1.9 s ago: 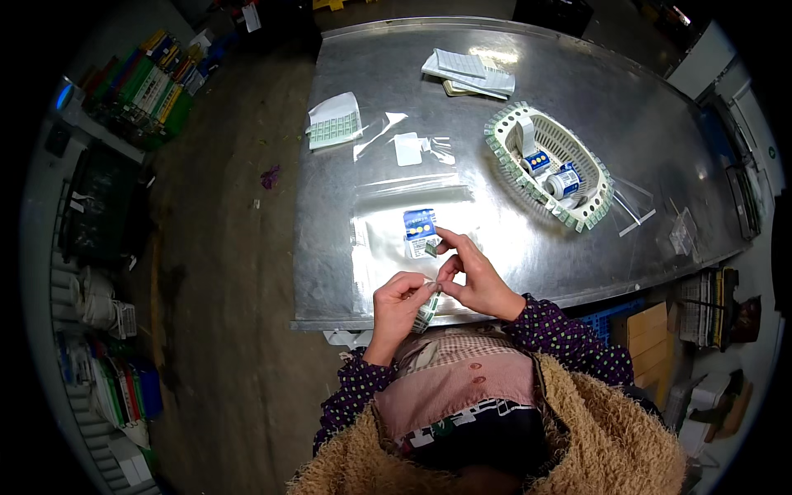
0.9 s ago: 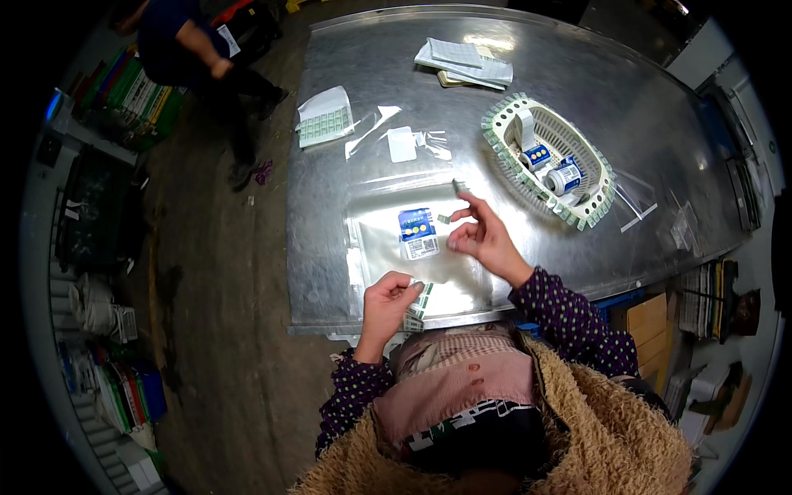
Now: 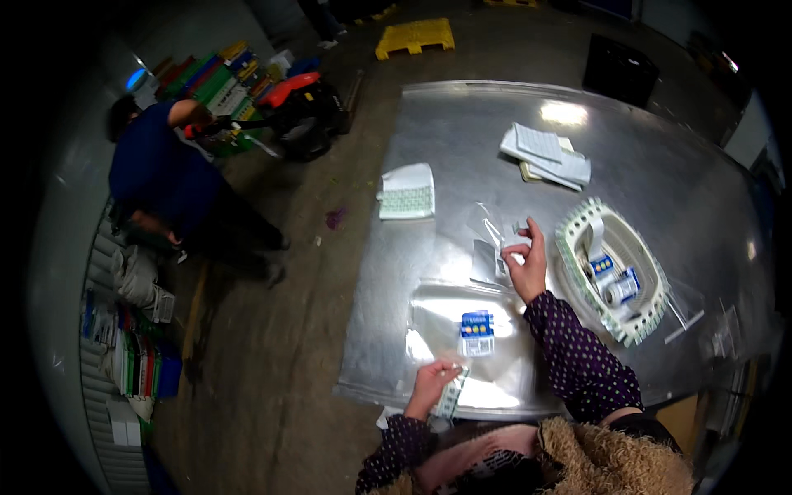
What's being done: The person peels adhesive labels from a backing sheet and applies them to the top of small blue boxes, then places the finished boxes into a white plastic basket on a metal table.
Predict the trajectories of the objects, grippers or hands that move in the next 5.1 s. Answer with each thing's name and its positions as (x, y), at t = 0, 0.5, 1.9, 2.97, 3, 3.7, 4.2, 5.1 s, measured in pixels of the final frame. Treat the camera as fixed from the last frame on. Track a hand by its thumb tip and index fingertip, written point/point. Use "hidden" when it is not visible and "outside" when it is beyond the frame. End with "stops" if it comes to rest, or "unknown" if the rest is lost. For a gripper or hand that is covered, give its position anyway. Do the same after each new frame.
strip of green stickers on backing paper: (450, 394) (453, 412) (413, 431) (388, 448) (390, 447) (362, 440) (419, 402) (438, 397)
clear plastic bag with blue label: (488, 260) (485, 325) hidden hidden hidden (461, 330) stops
small green sticker: hidden hidden hidden hidden hidden (338, 395) (476, 329) (474, 312)
left hand: (457, 370)/(457, 371) (456, 401)/(457, 398) (394, 418)/(398, 417) (371, 431)/(374, 432) (372, 430)/(375, 431) (355, 433)/(354, 430) (427, 380)/(426, 380) (450, 378)/(448, 378)
right hand: (507, 256)/(528, 220) (535, 374)/(542, 337) (388, 414)/(367, 386) (360, 428)/(341, 403) (360, 427)/(342, 403) (353, 411)/(347, 401) (481, 332)/(482, 338) (476, 311)/(477, 318)

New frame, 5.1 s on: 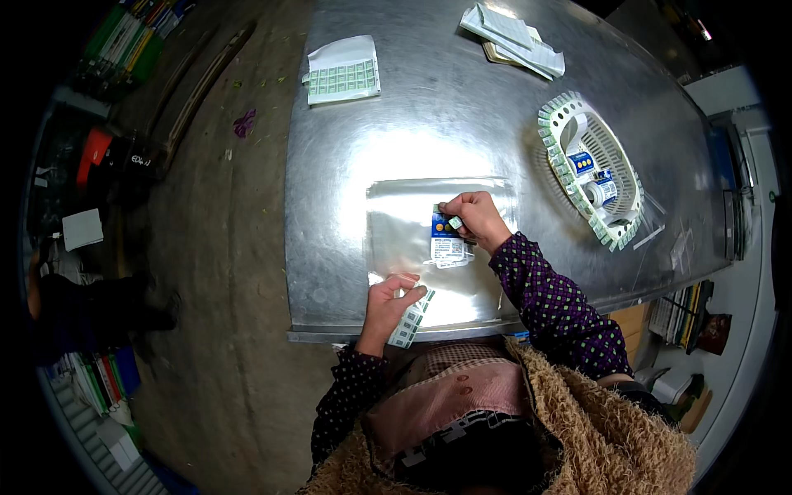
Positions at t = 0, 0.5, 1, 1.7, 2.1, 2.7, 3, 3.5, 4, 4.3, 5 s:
strip of green stickers on backing paper: (412, 318) (412, 317) (433, 327) (428, 319) (430, 317) (447, 319) (445, 323) (435, 319) (436, 313) (441, 318) (440, 301)
clear plastic bag with blue label: (447, 235) (447, 236) (483, 216) (450, 124) (450, 124) (450, 124) (450, 124) (450, 124) hidden hidden hidden
clear plastic bag with blue label: hidden hidden (451, 237) (451, 237) (451, 237) (451, 237) (451, 237) (454, 244) (447, 135) (456, 115) (456, 115)
small green sticker: hidden hidden hidden hidden hidden (452, 292) (490, 236) hidden hidden hidden hidden
left hand: (422, 292)/(419, 292) (423, 290)/(419, 288) (445, 316)/(440, 312) (436, 297)/(435, 295) (438, 294)/(437, 293) (448, 297)/(448, 298) (453, 303)/(448, 301) (443, 293)/(440, 290) (431, 285)/(431, 294) (436, 283)/(436, 282) (439, 269)/(441, 272)
right hand: (442, 206)/(443, 214) (467, 251)/(479, 231) (477, 201)/(475, 201) (443, 216)/(447, 209) (445, 213)/(456, 205) (458, 297)/(457, 287) (493, 235)/(490, 237) (470, 279)/(476, 267) (507, 101)/(505, 96) (447, 290)/(443, 274) (596, 238)/(589, 240)

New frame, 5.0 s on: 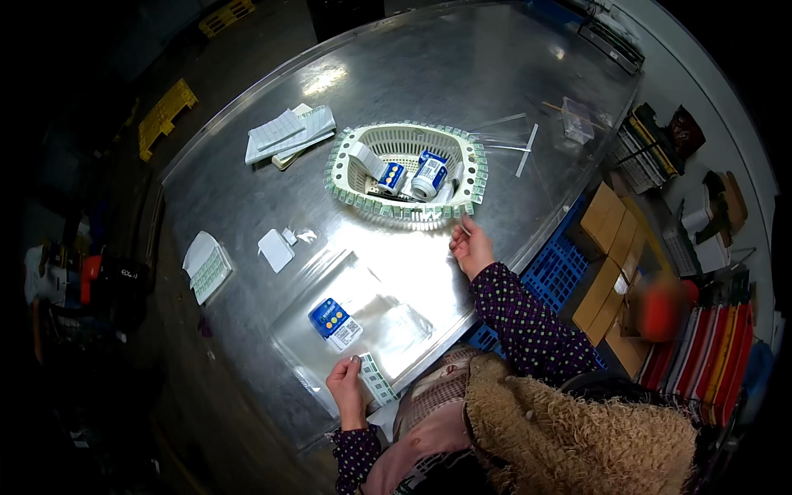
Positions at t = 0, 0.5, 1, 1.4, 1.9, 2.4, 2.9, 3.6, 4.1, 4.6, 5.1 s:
strip of green stickers on backing paper: (376, 380) (380, 377) (383, 378) (368, 380) (378, 373) (392, 372) (405, 372) (378, 409) (380, 402) (384, 402) (386, 400)
small green sticker: (460, 214) (354, 294) (326, 311) (321, 308) (321, 308) hidden hidden hidden hidden hidden hidden
small green sticker: hidden hidden hidden (357, 355) (358, 301) hidden hidden hidden hidden hidden hidden
small green sticker: hidden hidden hidden hidden hidden hidden hidden (360, 386) (365, 337) stops
left hand: (355, 359)/(360, 360) (366, 359)/(371, 359) (368, 360)/(372, 359) (351, 361)/(358, 360) (367, 356)/(362, 357) (387, 353)/(384, 354) (399, 356)/(396, 357) (356, 390)/(362, 390) (375, 389)/(373, 391) (375, 391)/(373, 387) (382, 390)/(379, 388)
right hand: (465, 216)/(462, 223) (363, 292)/(367, 293) (326, 310)/(333, 303) (359, 361)/(350, 353) (359, 301)/(365, 301) (336, 462)/(330, 470) (399, 333)/(398, 328) (365, 388)/(353, 382) (367, 335)/(368, 333) (463, 242)/(461, 243) (354, 323)/(360, 322)

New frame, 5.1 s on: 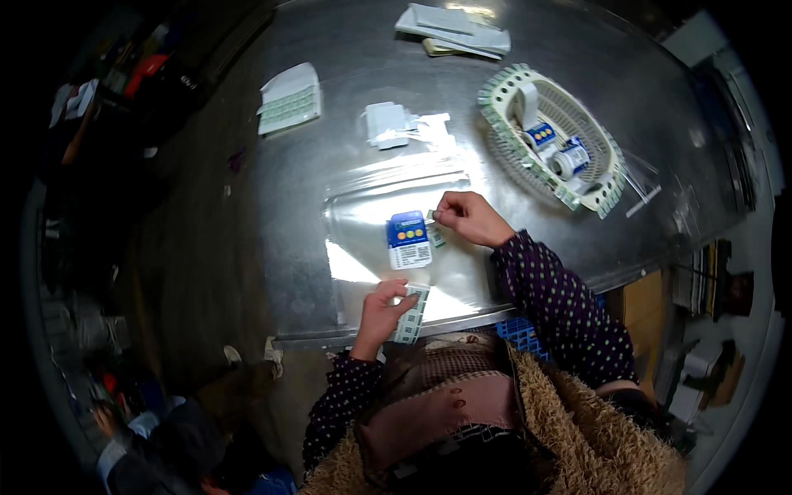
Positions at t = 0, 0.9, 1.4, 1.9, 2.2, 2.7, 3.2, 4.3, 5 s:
strip of green stickers on backing paper: (412, 313) (436, 333) (405, 305) (407, 315) (406, 319) (404, 311) (407, 312) (418, 313) (418, 316)
clear plastic bag with blue label: (408, 240) (413, 243) (383, 126) (383, 126) (383, 126) (383, 126) (383, 126) (383, 126) hidden
clear plastic bag with blue label: hidden hidden (406, 238) (406, 238) (406, 238) (406, 238) (406, 238) (406, 238) (389, 115)
small green sticker: hidden hidden hidden (426, 264) (431, 231) (431, 231) (431, 231) (431, 231) hidden
left hand: (414, 300)/(412, 296) (432, 332)/(431, 326) (397, 284)/(403, 290) (411, 297)/(407, 299) (407, 300)/(399, 297) (401, 295)/(397, 290) (409, 295)/(400, 291) (422, 292)/(414, 290) (421, 299)/(413, 297)
right hand: (438, 216)/(443, 220) (428, 282)/(430, 275) (404, 247)/(392, 226) (435, 261)/(434, 265) (454, 227)/(461, 232) (573, 202)/(569, 203) (549, 206)/(560, 200) (407, 210)/(401, 175) (446, 96)/(451, 81)

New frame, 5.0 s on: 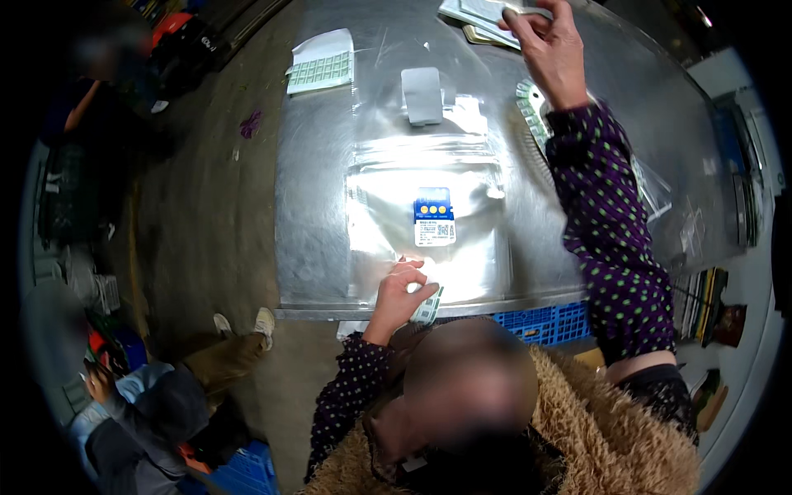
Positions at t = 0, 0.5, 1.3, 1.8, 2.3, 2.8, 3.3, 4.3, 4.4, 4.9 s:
strip of green stickers on backing paper: (426, 307) (422, 298) (423, 299) (417, 302) (419, 301) (425, 309) (433, 319) (427, 295) (439, 301) (445, 335)
clear plastic bag with blue label: (433, 217) (433, 217) (433, 217) (433, 217) (433, 217) (433, 217) (428, 224) (419, 133) stops
small green sticker: hidden hidden hidden hidden hidden hidden hidden hidden (439, 266) (476, 256)
right hand: (486, 85)/(492, 72) (458, 217)/(458, 226) (446, 258)/(447, 234) (459, 215)/(476, 200) (427, 193)/(434, 199) (415, 192)/(423, 192) (441, 263)/(441, 259) (434, 259)/(426, 225) (444, 275)/(437, 256) (481, 257)/(479, 263)

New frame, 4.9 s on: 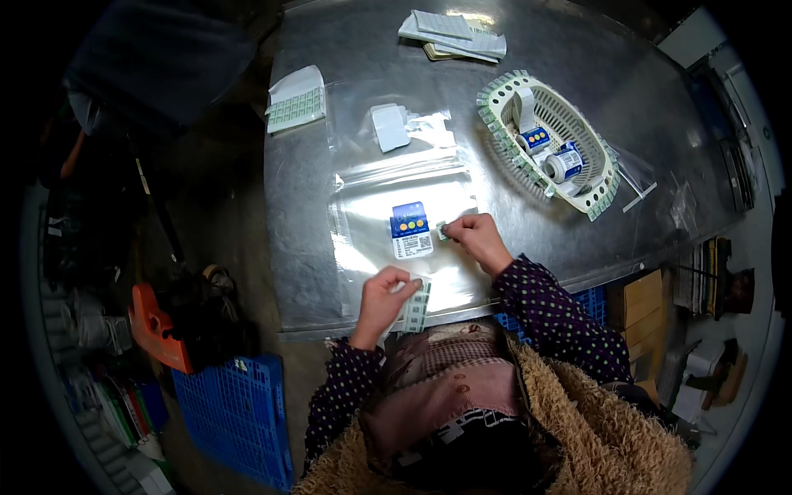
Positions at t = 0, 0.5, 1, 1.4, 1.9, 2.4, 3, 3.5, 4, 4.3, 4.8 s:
strip of green stickers on backing paper: (415, 306) (412, 306) (416, 304) (414, 305) (418, 313) (414, 311) (415, 298) (436, 317) (431, 332) (430, 335) (437, 332)
white plastic basket: (548, 145) (548, 145) (548, 145) (548, 145) (548, 145) (548, 145) (548, 145) (548, 145) (548, 145) (543, 141) (522, 147)
clear plastic bag with blue label: (411, 230) (411, 230) (411, 230) (411, 230) (411, 230) (415, 240) (389, 137) stops
small green sticker: hidden hidden hidden hidden hidden hidden hidden (449, 245) (455, 222) stops
left hand: (418, 284)/(413, 284) (406, 275)/(405, 284) (411, 271)/(411, 280) (410, 280)/(408, 284) (420, 287)/(417, 292) (418, 292)/(418, 293) (405, 260)/(409, 269) (433, 280)/(431, 287) (431, 303)/(424, 302) (428, 306)/(423, 305) (434, 305)/(426, 304)
right hand: (446, 230)/(447, 238) (444, 244)/(452, 241) (534, 207)/(527, 212) (537, 204)/(541, 209) (398, 209)/(401, 209) (427, 266)/(423, 250) (407, 136)/(407, 139) (455, 250)/(454, 252) (537, 190)/(535, 194) (547, 184)/(545, 185) (569, 189)/(575, 193)

